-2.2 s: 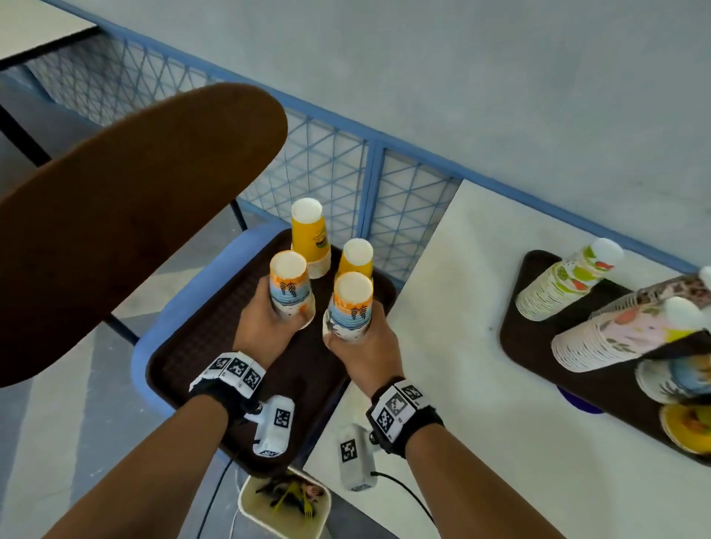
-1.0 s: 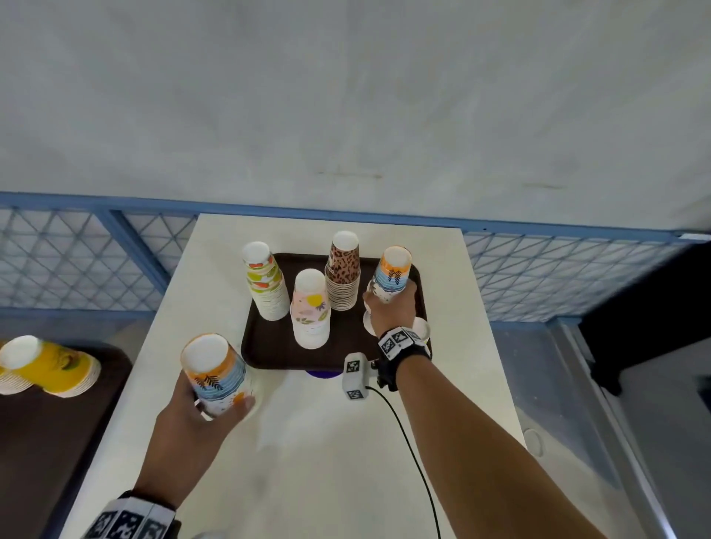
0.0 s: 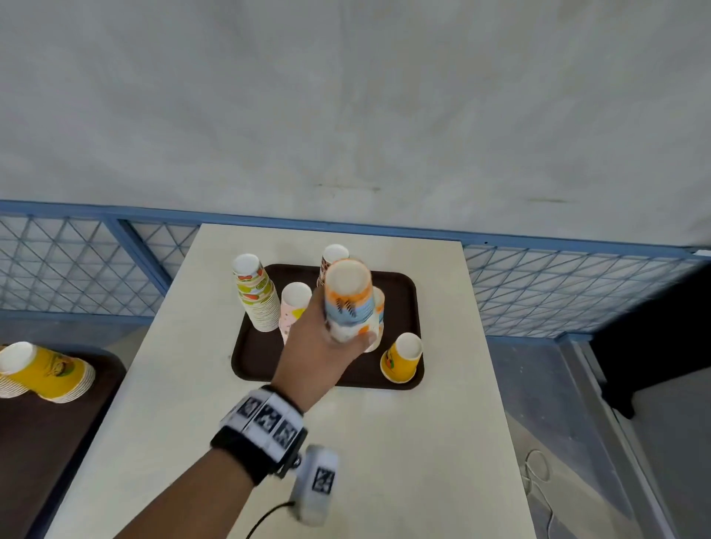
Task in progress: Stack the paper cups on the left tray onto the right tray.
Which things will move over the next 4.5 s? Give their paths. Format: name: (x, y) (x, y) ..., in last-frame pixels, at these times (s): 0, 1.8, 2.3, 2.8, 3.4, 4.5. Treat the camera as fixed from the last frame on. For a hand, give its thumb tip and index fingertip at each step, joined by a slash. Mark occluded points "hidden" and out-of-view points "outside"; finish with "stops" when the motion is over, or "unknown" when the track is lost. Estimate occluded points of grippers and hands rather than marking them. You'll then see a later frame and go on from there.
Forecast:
taller yellow cup stack: (9, 386) (9, 386) (9, 386) (9, 386) (4, 355) (237, 403)
shorter yellow cup stack: (47, 372) (47, 372) hidden hidden (38, 368) (411, 342)

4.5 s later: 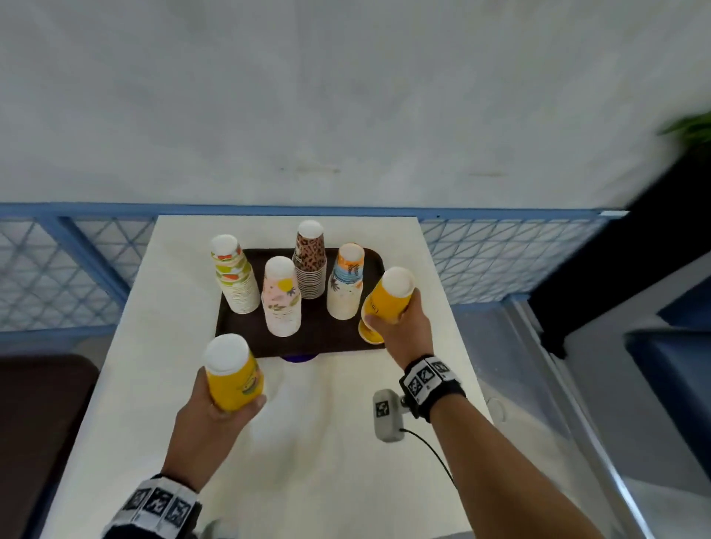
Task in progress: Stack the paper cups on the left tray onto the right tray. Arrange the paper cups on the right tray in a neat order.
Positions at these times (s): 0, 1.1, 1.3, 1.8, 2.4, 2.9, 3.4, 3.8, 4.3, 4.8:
taller yellow cup stack: (233, 373) hidden hidden hidden (388, 299) stops
shorter yellow cup stack: (389, 298) (391, 318) (391, 318) hidden hidden hidden hidden hidden hidden hidden
green fruit-print cup stack: (234, 273) (234, 273) (234, 273) (234, 273) (234, 273) (234, 273) (236, 258) (239, 237) stops
pink lemon-print cup stack: (281, 296) (281, 296) (281, 296) (281, 296) (281, 296) (281, 296) (274, 265) (277, 236) (274, 231) (272, 229)

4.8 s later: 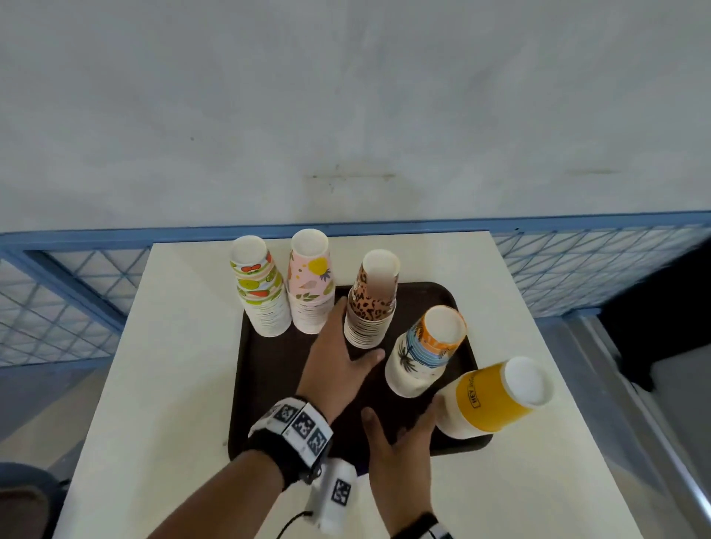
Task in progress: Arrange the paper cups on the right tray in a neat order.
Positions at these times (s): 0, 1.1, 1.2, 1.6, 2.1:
blue and orange beach-print cup stack: (428, 348) (427, 312) (432, 305) (427, 280) (419, 274)
leopard-print cup stack: (372, 298) (372, 287) (371, 288) (369, 283) (367, 276)
left hand: (382, 353)/(348, 298) (389, 325)/(361, 288) (388, 323)/(359, 289) (384, 315)/(355, 282) (376, 312)/(351, 279)
right hand: (363, 413)/(436, 385) (392, 343)/(439, 317) (395, 335)/(440, 310) (393, 312)/(434, 287) (389, 311)/(429, 283)

